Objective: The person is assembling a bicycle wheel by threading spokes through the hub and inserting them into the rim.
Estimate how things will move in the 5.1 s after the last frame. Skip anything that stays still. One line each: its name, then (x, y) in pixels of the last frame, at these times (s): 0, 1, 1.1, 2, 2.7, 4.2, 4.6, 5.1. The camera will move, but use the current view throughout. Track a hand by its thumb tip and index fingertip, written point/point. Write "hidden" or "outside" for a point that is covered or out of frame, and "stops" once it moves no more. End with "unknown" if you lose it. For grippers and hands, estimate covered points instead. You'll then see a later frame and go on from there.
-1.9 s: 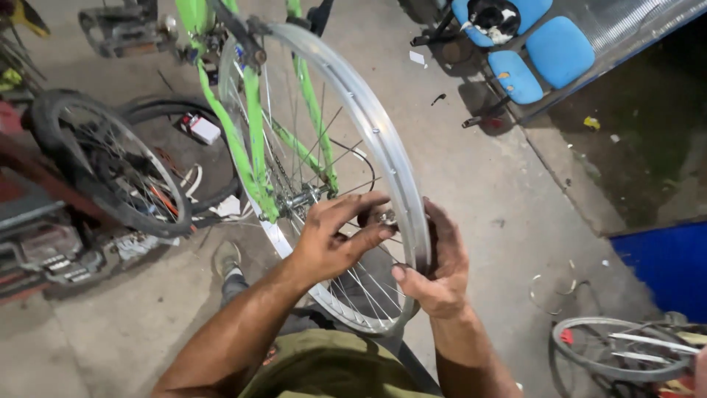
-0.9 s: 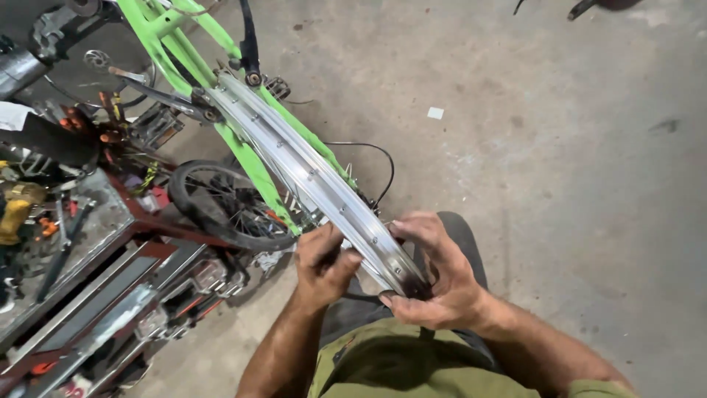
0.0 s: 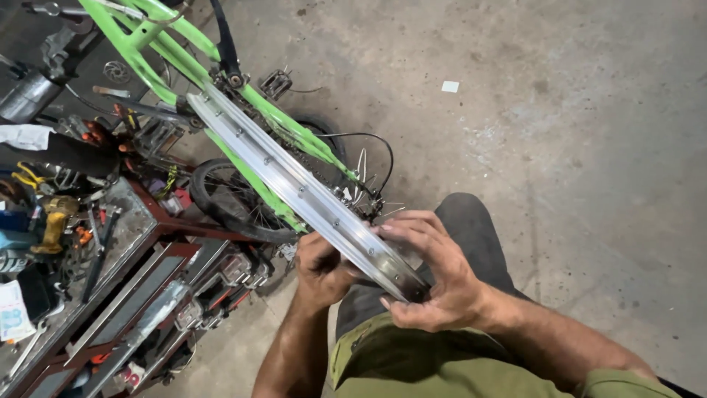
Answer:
silver spoked bicycle wheel: (304, 193) (314, 196) (315, 196) (317, 201) (315, 201) (318, 202) (318, 207) (323, 201)
left hand: (360, 269)/(366, 230) (363, 265)/(374, 234) (369, 268)/(375, 235) (370, 249)/(363, 247) (352, 239)/(362, 234) (383, 273)/(372, 243) (397, 273)/(382, 264) (366, 279)/(356, 270)
right hand: (385, 297)/(385, 229) (389, 295)/(396, 227) (389, 295)/(396, 228) (395, 301)/(400, 228) (393, 306)/(389, 259) (398, 304)/(411, 236) (393, 305)/(401, 243) (397, 314)/(373, 251)

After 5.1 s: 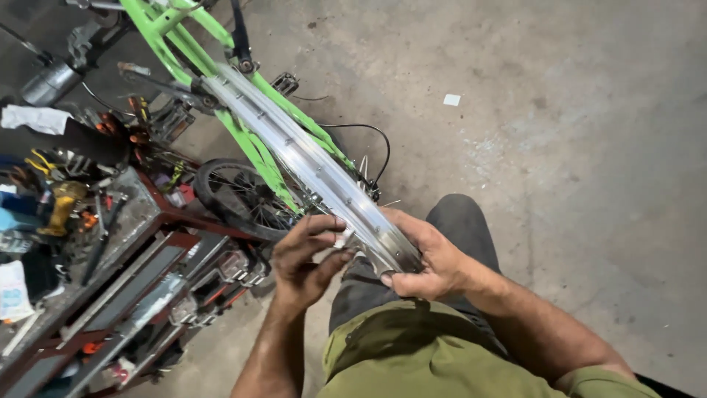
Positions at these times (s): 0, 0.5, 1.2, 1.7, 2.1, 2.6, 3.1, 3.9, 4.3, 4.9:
silver spoked bicycle wheel: (315, 172) (287, 184) (321, 167) (292, 176) (278, 179) (279, 185) (282, 189) (285, 189) (286, 188) (292, 179)
small round metal spoke wrench: (344, 238) (308, 217) (282, 171) (289, 174) (323, 183) (341, 182) (325, 188) (328, 199) (335, 203) (329, 212)
left hand: (352, 250)/(344, 242) (309, 227)/(301, 210) (279, 169)/(274, 148) (290, 185)/(289, 160) (325, 197)/(329, 159) (332, 200)/(347, 158) (317, 199)/(344, 173) (323, 200)/(335, 185) (347, 218)/(344, 182) (344, 222)/(353, 187)
right hand: (379, 280)/(360, 221) (362, 274)/(348, 200) (402, 194)/(397, 128) (359, 216)/(360, 141) (347, 225)/(354, 160) (347, 229)/(349, 153) (351, 233)/(347, 159) (351, 246)/(351, 174) (351, 246)/(352, 172) (355, 251)/(362, 175)

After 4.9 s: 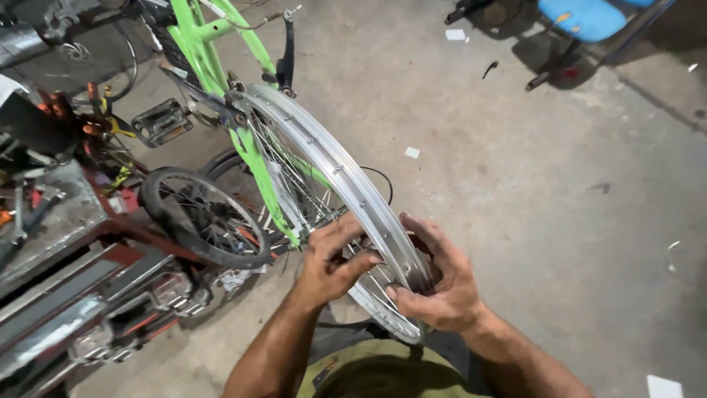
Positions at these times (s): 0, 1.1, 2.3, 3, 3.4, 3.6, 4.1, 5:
silver spoked bicycle wheel: (334, 208) (352, 206) (352, 208) (356, 209) (358, 207) (352, 208) (345, 211) (360, 223)
left hand: (377, 257)/(384, 224) (370, 263)/(360, 268) (383, 286)/(381, 247) (390, 254)/(387, 250) (392, 275)/(391, 245) (390, 261)/(385, 246) (387, 273)/(386, 255) (402, 278)/(384, 257)
right hand: (390, 288)/(408, 215) (405, 313)/(422, 240) (402, 313)/(413, 252) (401, 311)/(421, 247) (406, 308)/(411, 240) (403, 313)/(413, 245) (397, 314)/(413, 247) (381, 282)/(372, 185)

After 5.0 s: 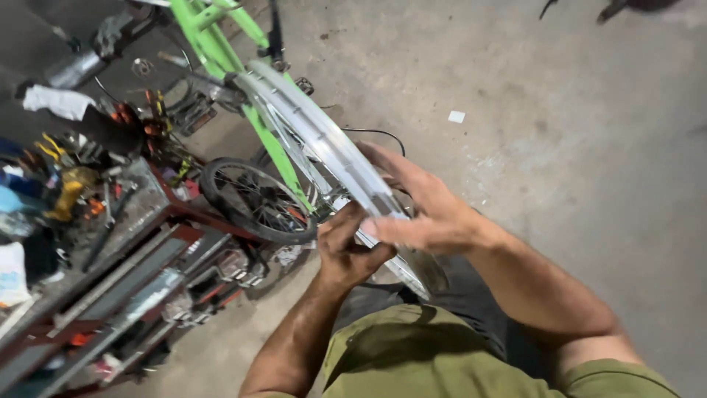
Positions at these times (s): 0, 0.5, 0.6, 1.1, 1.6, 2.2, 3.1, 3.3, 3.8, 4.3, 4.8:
silver spoked bicycle wheel: (340, 177) (314, 186) (315, 182) (321, 167) (327, 167) (334, 168) (339, 154) (342, 155) (344, 167) stops
small round metal spoke wrench: hidden (366, 241) (347, 227) (349, 205) (345, 198) (375, 200) hidden hidden hidden hidden (381, 222)
left hand: (402, 233)/(381, 213) (380, 250)/(361, 224) (362, 243)/(342, 216) (362, 219)/(338, 191) (358, 213)/(344, 190) (378, 223)/(374, 182) (152, 31)/(179, 51) (148, 39)/(181, 60) (148, 43)/(184, 59) (189, 97)/(173, 93) (411, 229)/(389, 209)
right hand: (360, 231)/(354, 140) (378, 234)/(361, 170) (379, 237)/(366, 175) (392, 240)/(392, 178) (410, 234)/(413, 167) (413, 249)/(423, 181) (401, 253)/(403, 183) (403, 255)/(406, 185) (405, 265)/(412, 195) (410, 265)/(414, 198) (410, 265)/(424, 198)

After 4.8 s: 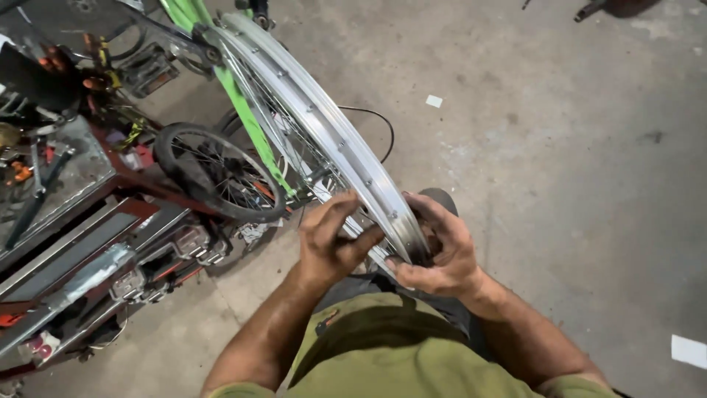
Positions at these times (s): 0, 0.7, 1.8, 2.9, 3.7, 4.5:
silver spoked bicycle wheel: (326, 155) (326, 160) (321, 159) (320, 163) (325, 161) (330, 173)
small round metal spoke wrench: (360, 218) (381, 222) hidden hidden hidden hidden
left hand: (391, 227)/(369, 205) (395, 233)/(379, 193) (370, 219)/(366, 209) (363, 242)/(373, 221) (357, 225)/(363, 222) (381, 253)/(377, 208)
right hand: (387, 265)/(408, 196) (411, 254)/(440, 195) (377, 272)/(399, 194) (380, 275)/(403, 210) (399, 283)/(421, 219) (436, 259)/(433, 202)

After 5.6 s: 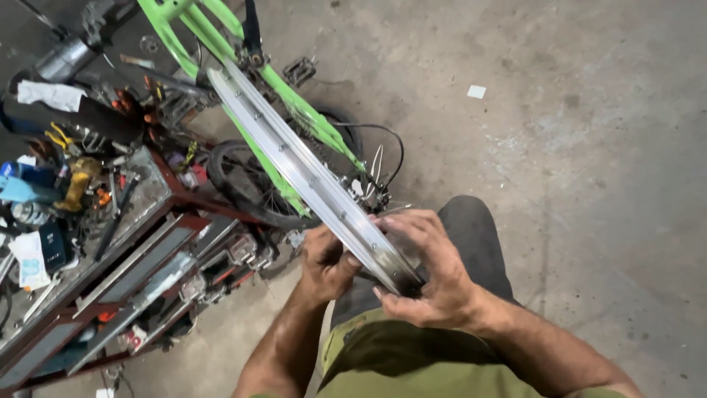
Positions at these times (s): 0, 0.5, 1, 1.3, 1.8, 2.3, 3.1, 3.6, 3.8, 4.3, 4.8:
small round metal spoke wrench: hidden hidden hidden hidden hidden hidden hidden hidden hidden (342, 252) (321, 213)
left hand: (362, 257)/(372, 221) (353, 238)/(360, 223) (361, 249)/(365, 227) (367, 255)/(362, 225) (354, 254)/(351, 236) (362, 249)/(370, 228) (350, 252)/(371, 229) (358, 245)/(366, 221) (347, 244)/(358, 231) (374, 255)/(349, 223) (339, 235)/(315, 207)
right hand: (378, 288)/(389, 221) (381, 289)/(400, 219) (381, 288)/(388, 215) (376, 287)/(395, 228) (378, 289)/(383, 222) (375, 298)/(392, 220) (372, 291)/(386, 226) (371, 287)/(383, 224) (370, 291)/(386, 225) (373, 293)/(386, 223) (377, 294)/(367, 232)

